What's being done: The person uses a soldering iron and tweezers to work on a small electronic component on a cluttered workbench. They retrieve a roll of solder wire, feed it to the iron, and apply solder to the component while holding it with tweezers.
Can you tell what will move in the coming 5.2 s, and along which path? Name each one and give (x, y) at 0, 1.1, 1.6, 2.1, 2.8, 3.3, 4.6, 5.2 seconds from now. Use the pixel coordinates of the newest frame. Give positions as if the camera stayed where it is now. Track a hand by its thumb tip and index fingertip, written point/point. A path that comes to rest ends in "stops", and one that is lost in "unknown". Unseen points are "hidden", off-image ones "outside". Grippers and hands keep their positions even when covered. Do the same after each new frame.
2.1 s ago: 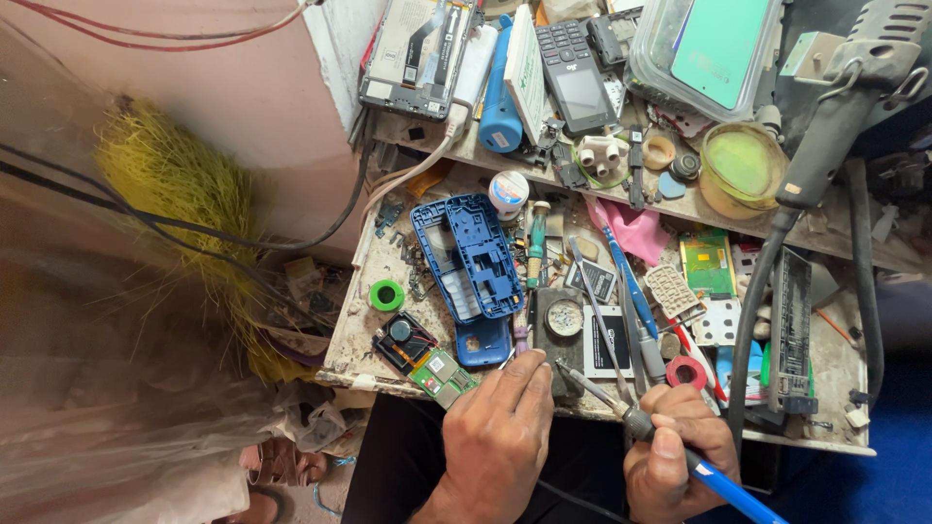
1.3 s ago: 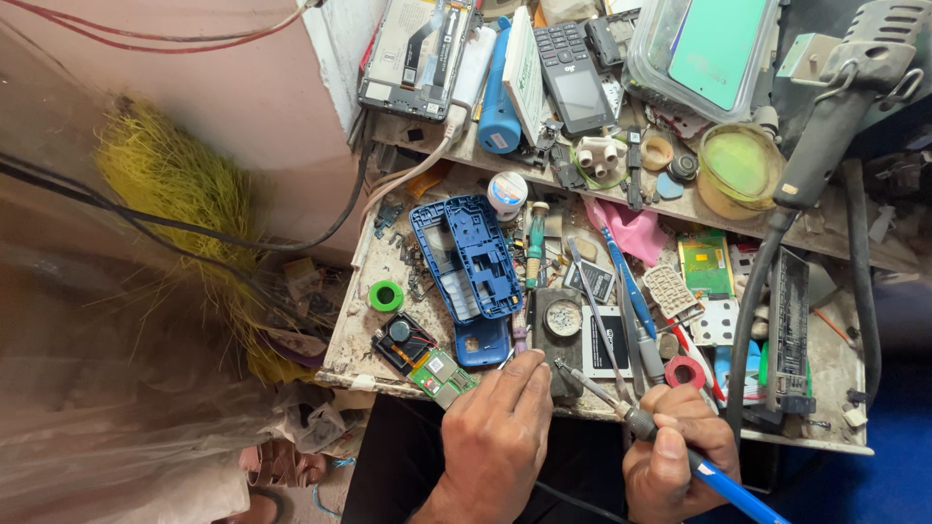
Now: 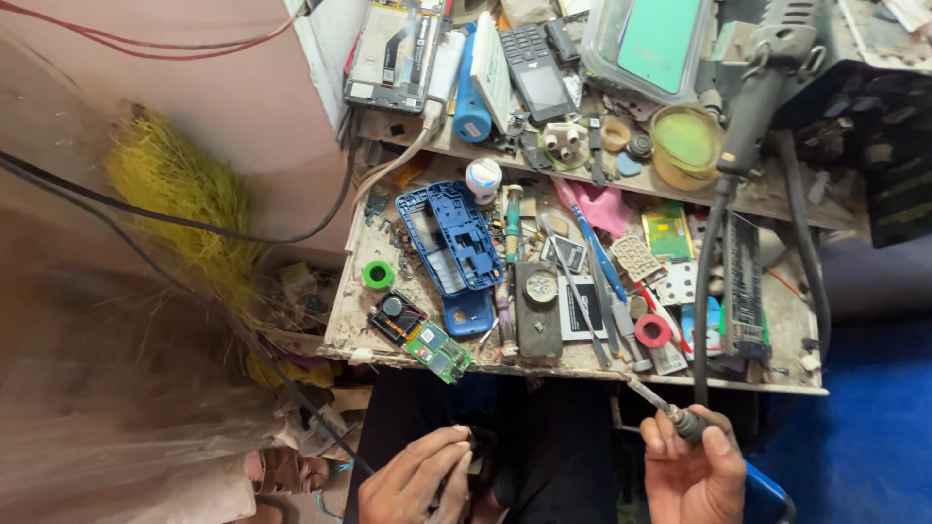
blue-handled soldering iron: (705, 440) (662, 449) (577, 449) (551, 467) (527, 487) (529, 468) (524, 459) (493, 472)
flat metal tweezers: (601, 295) (601, 295) (601, 295) (601, 295) (662, 280) (717, 266) (632, 311) (592, 282)
left hand: (465, 454)/(460, 446) (522, 486)/(521, 477) outside/(562, 512) (527, 518)/(532, 511) outside/(495, 519) outside (481, 500)/(490, 497) outside
right hand: (723, 436)/(700, 417) (690, 441)/(651, 431) (576, 467)/(579, 424) (561, 477)/(543, 453) (591, 282)/(612, 280) (676, 286)/(723, 248) (649, 336)/(660, 322) (488, 505)/(489, 480)

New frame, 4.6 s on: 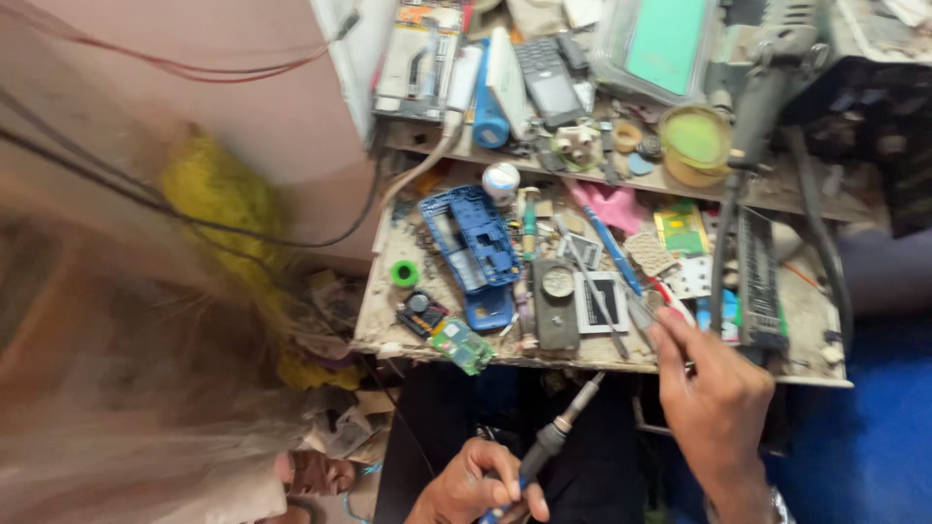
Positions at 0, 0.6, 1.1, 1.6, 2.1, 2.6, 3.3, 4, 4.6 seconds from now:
blue-handled soldering iron: (539, 454) (509, 462) (547, 429) (499, 389) (482, 375) (479, 370) (478, 368) (640, 390) (685, 411)
flat metal tweezers: (638, 309) (607, 288) stops
small black electronic component: hidden hidden (442, 447) (360, 383) (360, 365) (362, 365) (361, 364) hidden hidden
left hand: (498, 495)/(506, 492) outside/(499, 519) (440, 472)/(433, 467) (382, 343)/(371, 337) (380, 331)/(369, 325) (382, 332)/(371, 325) (383, 332)/(371, 325) (452, 347)/(442, 335) (544, 347)/(539, 326)
right hand: (653, 328)/(663, 314) (505, 494)/(505, 469) (521, 431)/(553, 418) (477, 377)/(482, 344) (464, 363)/(470, 336) (463, 363)/(468, 335) (459, 359)/(464, 331) (648, 362)/(615, 360) (678, 407)/(670, 384)

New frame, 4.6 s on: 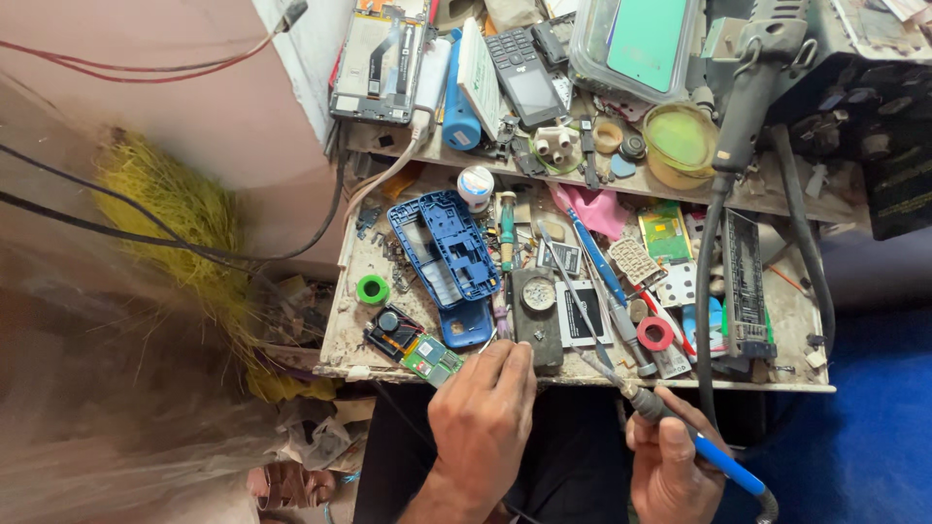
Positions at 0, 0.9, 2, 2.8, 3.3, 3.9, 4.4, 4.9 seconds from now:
blue-handled soldering iron: (681, 428) (676, 470) (713, 434) (714, 431) (711, 429) (719, 432) (657, 418) (649, 417)
right hand: (673, 424)/(665, 398) (665, 462)/(660, 444) (699, 412)/(691, 415) (700, 408)/(692, 409) (699, 406)/(686, 411) (713, 413)/(697, 413) (644, 407)/(641, 392) (633, 409)/(632, 393)

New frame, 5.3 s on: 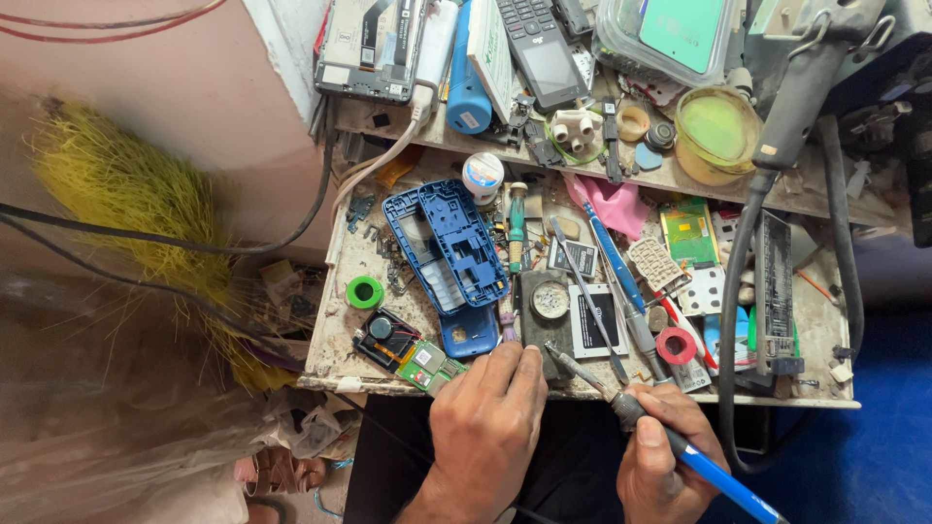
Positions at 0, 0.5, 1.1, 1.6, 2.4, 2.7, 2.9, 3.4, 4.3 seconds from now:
blue-handled soldering iron: (664, 434) (662, 434) (661, 433) (662, 434) (681, 439) (687, 468) (654, 484) (680, 457) (636, 393)
left hand: (540, 374)/(534, 348) (539, 373)/(532, 348) (538, 371)/(531, 348) (538, 371)/(532, 348) (541, 369)/(534, 348) (543, 369)/(535, 348) (541, 367)/(534, 347) (548, 372)/(546, 353) (549, 382)/(550, 366)
right hand: (646, 424)/(644, 406) (645, 425)/(644, 406) (642, 423)/(641, 406) (643, 428)/(643, 407) (670, 431)/(669, 408) (685, 470)/(692, 445) (647, 482)/(664, 462) (645, 453)/(677, 431) (578, 386)/(619, 356)

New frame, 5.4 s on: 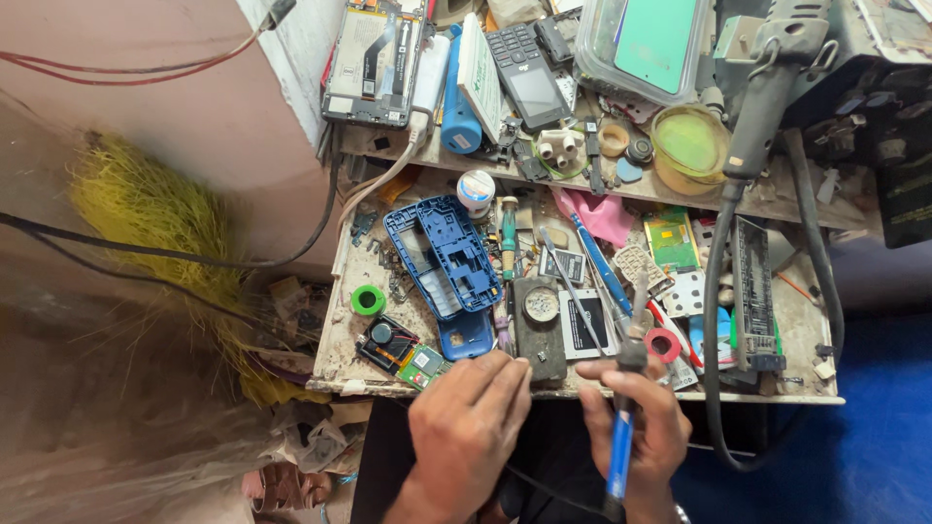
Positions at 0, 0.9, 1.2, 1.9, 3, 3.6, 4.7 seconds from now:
blue-handled soldering iron: (626, 399) (630, 428) (682, 430) (705, 460) (706, 455) (709, 454) (718, 457)
left hand: (528, 376)/(522, 362) (560, 436)/(555, 421) (549, 414)/(541, 407) (571, 405)/(564, 396) stops
right hand: (584, 388)/(614, 372) (583, 435)/(615, 405) (653, 436)/(670, 401) (683, 443)/(682, 431) (680, 435)/(680, 425) (684, 435)/(683, 423) (704, 433)/(688, 436)

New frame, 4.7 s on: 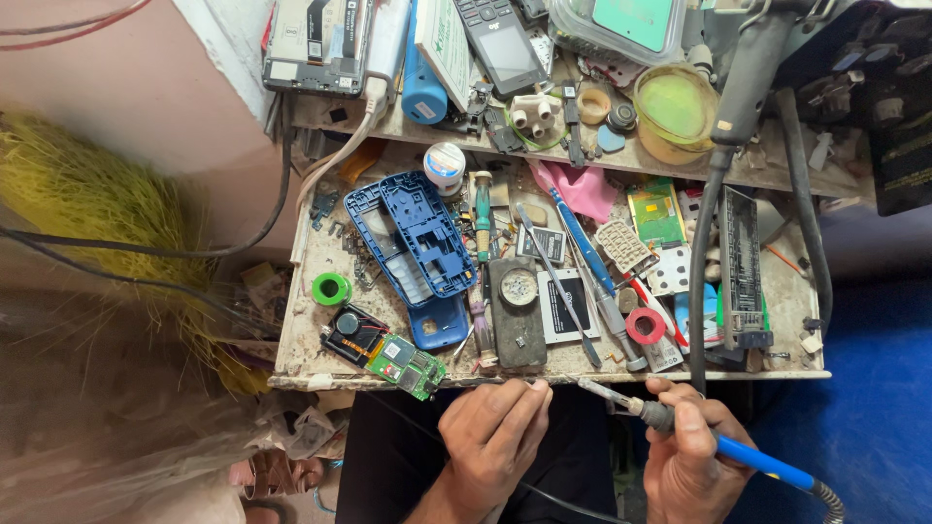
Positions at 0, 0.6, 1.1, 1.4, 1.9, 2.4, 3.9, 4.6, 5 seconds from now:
blue-handled soldering iron: (699, 434) (688, 427) (667, 419) (665, 418) (665, 419) (666, 419) (666, 419) (625, 458) (678, 423)
left hand: (552, 389)/(543, 384) (532, 377)/(520, 370) (526, 373)/(515, 364) (526, 373)/(516, 361) (527, 373)/(516, 361) (528, 373)/(518, 361) (528, 373)/(517, 361) (527, 376)/(517, 364) (495, 328)/(488, 317)
right hand: (685, 410)/(670, 414) (678, 401)/(664, 405) (653, 385)/(639, 386) (653, 386)/(637, 387) (654, 388)/(638, 386) (653, 386)/(638, 387) (654, 386)/(639, 386) (605, 444)/(625, 427) (651, 399)/(661, 379)

